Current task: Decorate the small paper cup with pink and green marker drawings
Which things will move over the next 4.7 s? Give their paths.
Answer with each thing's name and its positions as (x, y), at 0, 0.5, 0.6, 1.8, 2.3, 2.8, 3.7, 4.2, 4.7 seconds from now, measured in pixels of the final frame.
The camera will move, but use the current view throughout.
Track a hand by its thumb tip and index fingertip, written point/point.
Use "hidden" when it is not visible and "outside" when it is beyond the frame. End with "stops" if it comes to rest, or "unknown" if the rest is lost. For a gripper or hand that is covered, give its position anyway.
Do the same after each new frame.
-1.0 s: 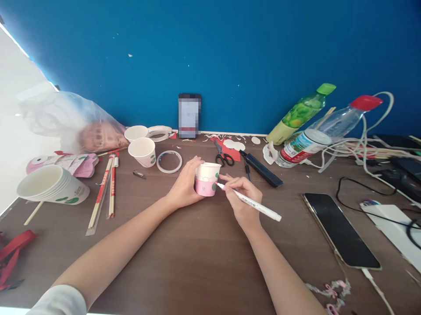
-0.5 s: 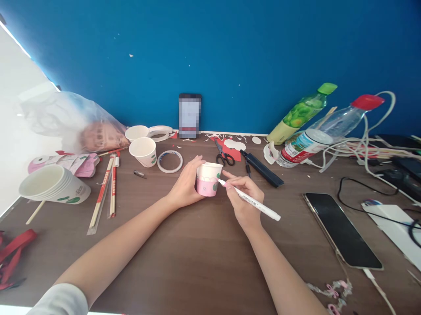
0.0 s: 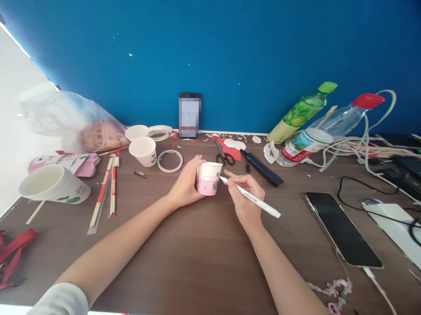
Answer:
white marker with pink tip: (251, 197) (254, 199) (253, 200) (243, 201) (238, 207) (239, 203) (238, 206) (237, 204) (241, 202)
left hand: (212, 191)/(206, 160) (209, 187)/(206, 160) (208, 186)/(206, 160) (207, 186)/(208, 160) (211, 184)/(208, 161) (211, 184)/(207, 163) (206, 182)/(210, 162) stops
right hand: (229, 180)/(231, 185) (232, 181)/(232, 185) (231, 182)/(230, 184) (223, 184)/(223, 185) (217, 190)/(217, 187) (220, 187)/(219, 184) (218, 188)/(218, 188) (217, 186)/(217, 186) (222, 184)/(222, 183)

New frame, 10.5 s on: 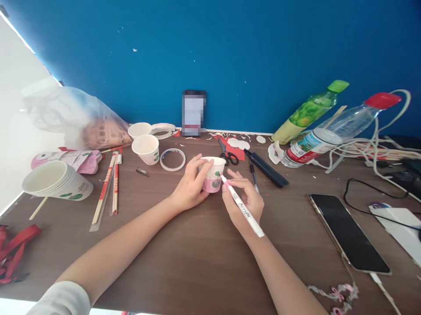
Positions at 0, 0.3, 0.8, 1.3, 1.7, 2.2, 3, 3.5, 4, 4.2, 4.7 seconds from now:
right hand: (224, 186)/(224, 184) (220, 189)/(220, 189) (219, 189)/(218, 190) (219, 188)/(219, 187) (222, 186)/(222, 185) (225, 186)/(226, 184) (219, 191)/(217, 189) (220, 189)/(217, 187) (220, 187)/(218, 184) (222, 186)/(220, 182) (225, 187)/(224, 183)

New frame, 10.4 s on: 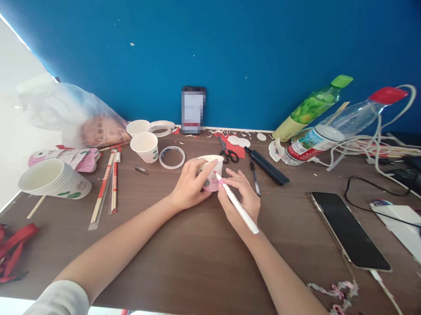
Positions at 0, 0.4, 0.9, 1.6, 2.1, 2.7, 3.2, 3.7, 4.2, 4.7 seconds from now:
left hand: (208, 181)/(218, 160) (208, 181)/(219, 160) (211, 182)/(211, 155) (210, 183)/(214, 158) (211, 182)/(214, 158) (211, 182)/(213, 158) (211, 182)/(213, 159) (210, 182)/(214, 159) (210, 182)/(214, 158) (214, 183)/(211, 155)
right hand: (221, 184)/(220, 183) (223, 183)/(223, 181) (218, 188)/(217, 183) (220, 187)/(217, 185) (221, 185)/(219, 182) (224, 184)/(222, 179) (224, 183)/(223, 180) (226, 182)/(224, 176) (229, 181)/(228, 177) (218, 188)/(217, 182)

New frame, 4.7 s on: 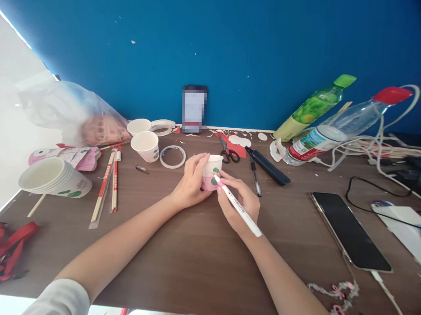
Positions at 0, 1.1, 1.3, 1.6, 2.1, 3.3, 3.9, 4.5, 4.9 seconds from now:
left hand: (214, 183)/(212, 154) (214, 183)/(217, 158) (214, 183)/(216, 158) (214, 182)/(216, 158) (214, 182)/(216, 158) (213, 182)/(216, 158) (216, 184)/(213, 157) (212, 182)/(220, 162) (213, 182)/(219, 161)
right hand: (219, 188)/(218, 181) (220, 186)/(217, 181) (220, 186)/(219, 179) (222, 184)/(221, 179) (225, 184)/(223, 180) (228, 181)/(228, 175) (221, 191)/(220, 185) (220, 189)/(218, 184) (221, 186)/(220, 181)

